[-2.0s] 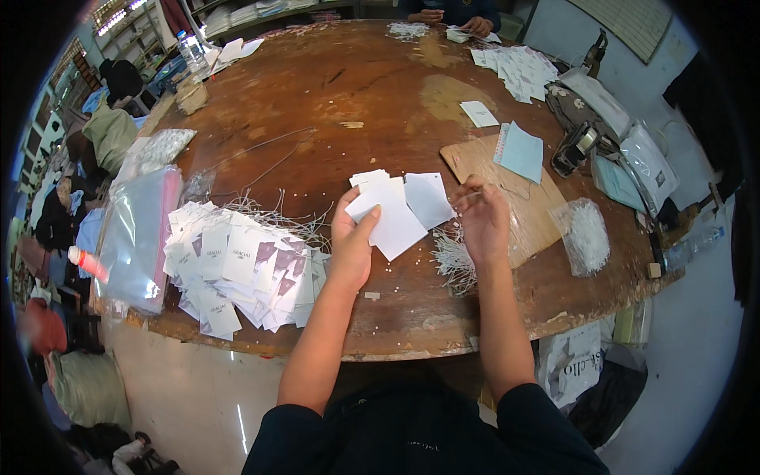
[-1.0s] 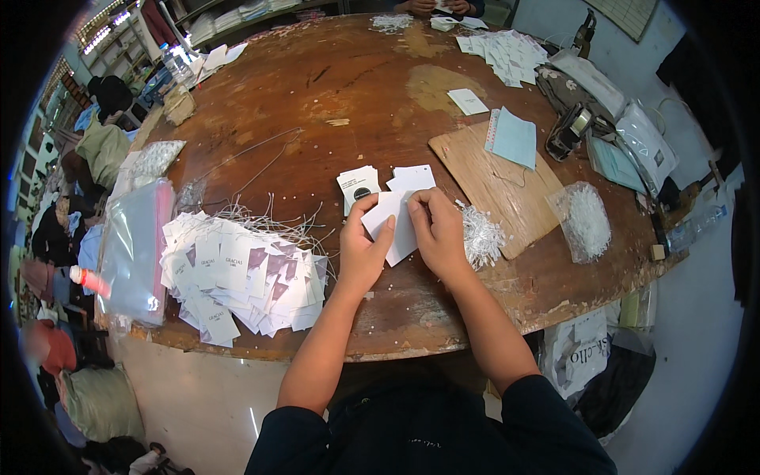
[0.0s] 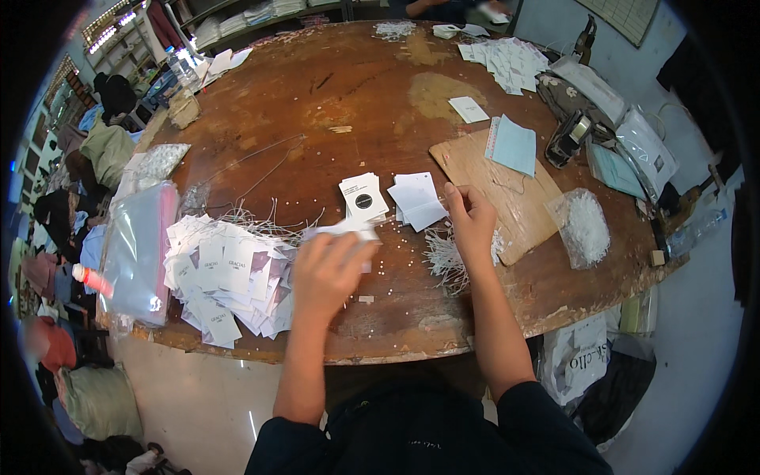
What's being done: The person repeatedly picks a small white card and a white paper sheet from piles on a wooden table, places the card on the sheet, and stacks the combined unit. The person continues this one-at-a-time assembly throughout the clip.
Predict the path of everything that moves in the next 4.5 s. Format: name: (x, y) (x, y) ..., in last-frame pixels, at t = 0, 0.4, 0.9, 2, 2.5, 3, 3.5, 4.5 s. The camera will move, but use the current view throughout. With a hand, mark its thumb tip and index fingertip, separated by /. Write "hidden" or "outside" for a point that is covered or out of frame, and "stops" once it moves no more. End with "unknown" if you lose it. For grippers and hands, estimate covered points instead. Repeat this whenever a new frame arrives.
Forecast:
white paper sheet with card: (347, 235) (306, 293) hidden hidden hidden hidden hidden hidden
small white card with black circle: (362, 197) (362, 197) (365, 196) (361, 193) (357, 192) (345, 186) (352, 184) hidden
white paper sheet with hole: (418, 199) (418, 199) (419, 199) (418, 200) (418, 200) (393, 195) (353, 206) (352, 208)
left hand: (354, 261)/(368, 247) (296, 246)/(278, 223) (376, 222)/(354, 182) (371, 210)/(347, 174) (365, 201)/(346, 172) (357, 202)/(320, 168) (338, 194)/(353, 173) (362, 204)/(362, 186)
right hand: (443, 189)/(443, 200) (413, 221)/(431, 202) (416, 221)/(430, 209) (414, 221)/(427, 208) (413, 220)/(427, 205) (396, 228)/(406, 195) (381, 243)/(383, 210) (379, 246)/(380, 213)

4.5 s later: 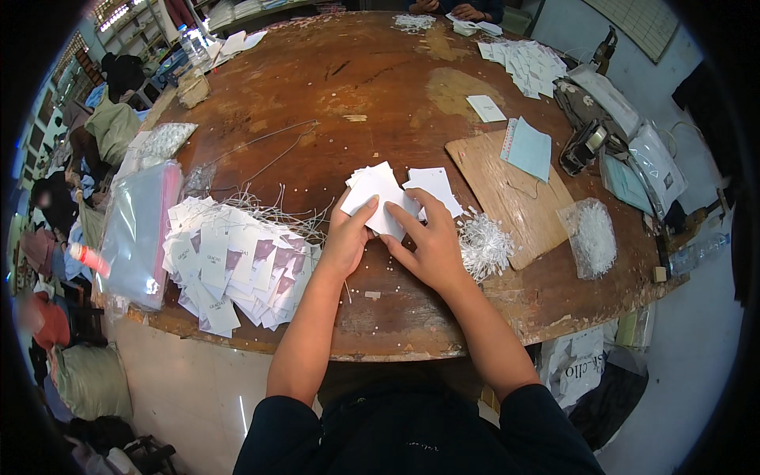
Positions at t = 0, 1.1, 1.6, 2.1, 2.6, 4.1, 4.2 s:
white paper sheet with hole: (380, 202) (395, 218) (414, 235) (402, 224) (411, 230) (285, 282) (285, 282)
left hand: (374, 196)/(375, 177) (389, 212)/(388, 187) (404, 222)/(411, 202) (401, 218)/(401, 204) (414, 234)/(411, 220) (379, 228)/(357, 186) (383, 227)/(361, 186)
right hand: (389, 240)/(393, 207) (509, 180)/(503, 181) (429, 208)/(425, 210) (459, 204)/(460, 206) (429, 211)/(432, 211) (427, 225)/(444, 208) (427, 225)/(444, 208)

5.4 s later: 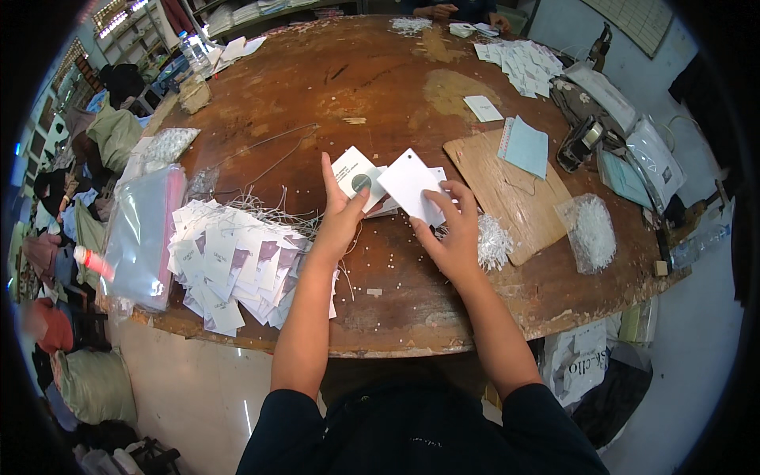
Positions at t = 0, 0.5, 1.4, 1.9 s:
white paper sheet with hole: (412, 186) (393, 197) stops
left hand: (369, 189)/(322, 156) (380, 198)/(349, 157) (382, 192)/(372, 158) (382, 192)/(367, 160)
right hand: (415, 223)/(428, 196) (403, 234)/(412, 204) stops

